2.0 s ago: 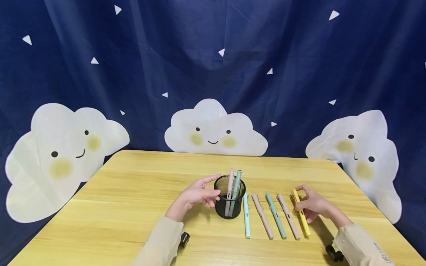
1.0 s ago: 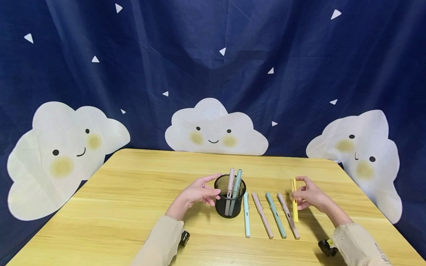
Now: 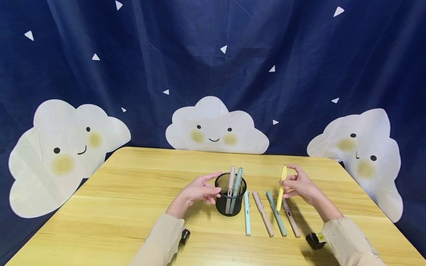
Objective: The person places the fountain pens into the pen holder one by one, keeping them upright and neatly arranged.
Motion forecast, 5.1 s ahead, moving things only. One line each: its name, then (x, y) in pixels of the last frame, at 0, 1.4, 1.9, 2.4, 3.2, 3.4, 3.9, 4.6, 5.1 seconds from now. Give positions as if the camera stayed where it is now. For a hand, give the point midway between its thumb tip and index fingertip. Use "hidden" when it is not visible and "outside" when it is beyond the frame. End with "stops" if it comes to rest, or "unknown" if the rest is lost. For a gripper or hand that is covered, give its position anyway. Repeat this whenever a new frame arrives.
yellow fountain pen: (282, 189) (259, 168) (252, 172) (245, 178) (241, 185) (240, 185) (235, 190) stops
right hand: (284, 176) (268, 159) (258, 161) (250, 165) (243, 171) (242, 171) (241, 176) (246, 176) (254, 176)

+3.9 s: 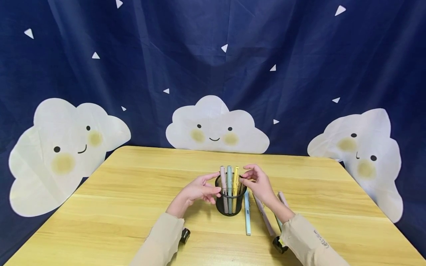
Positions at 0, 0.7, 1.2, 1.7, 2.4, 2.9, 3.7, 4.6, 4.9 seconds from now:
pale pink fountain pen: (286, 205) (286, 205) (286, 205) (286, 205) (286, 205) (286, 205) (286, 205) (289, 214) (289, 214)
right hand: (241, 175) (246, 176) (255, 176) (268, 178) (282, 186) (284, 191) (284, 199) stops

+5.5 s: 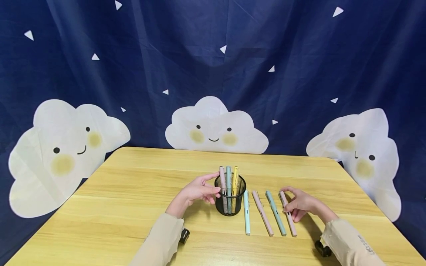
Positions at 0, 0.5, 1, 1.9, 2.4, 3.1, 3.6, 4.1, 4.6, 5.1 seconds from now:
pale pink fountain pen: (288, 214) (287, 211) (286, 205) (277, 198) (271, 191) (260, 184) (256, 177) (253, 168) (249, 168) (247, 172)
right hand: (282, 201) (282, 198) (282, 192) (277, 185) (272, 179) (263, 170) (258, 164) (260, 156) (255, 155) (251, 159)

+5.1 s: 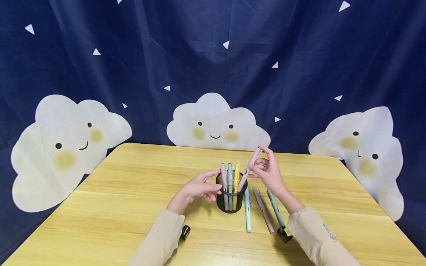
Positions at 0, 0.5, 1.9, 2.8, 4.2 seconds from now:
pale pink fountain pen: (248, 170) (243, 178) (239, 185) stops
right hand: (253, 157) (247, 162) (242, 166) (241, 168) (259, 172)

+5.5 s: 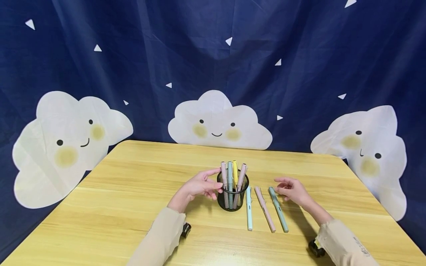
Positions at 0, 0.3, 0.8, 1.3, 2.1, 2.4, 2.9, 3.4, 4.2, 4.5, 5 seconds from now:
sage green fountain pen: (278, 209) (278, 209) (278, 209) (278, 209) (279, 209) (279, 209) (280, 206) (278, 202) (273, 188) (269, 184) (264, 178)
right hand: (275, 185) (275, 190) (274, 194) (273, 194) (273, 196) (274, 196) (274, 193) (274, 188) (272, 175) (269, 172) (268, 166)

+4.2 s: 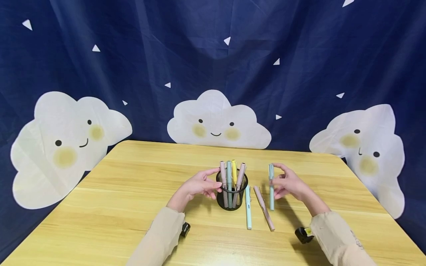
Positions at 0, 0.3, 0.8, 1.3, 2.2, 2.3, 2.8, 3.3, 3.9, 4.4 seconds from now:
sage green fountain pen: (272, 187) (268, 183) (263, 178) (259, 173) (255, 166) (255, 165) (251, 167) (246, 174) (243, 178) (241, 182)
right hand: (271, 174) (268, 171) (267, 165) (262, 162) (259, 155) (259, 154) (255, 154) (247, 161) (246, 163) (245, 165)

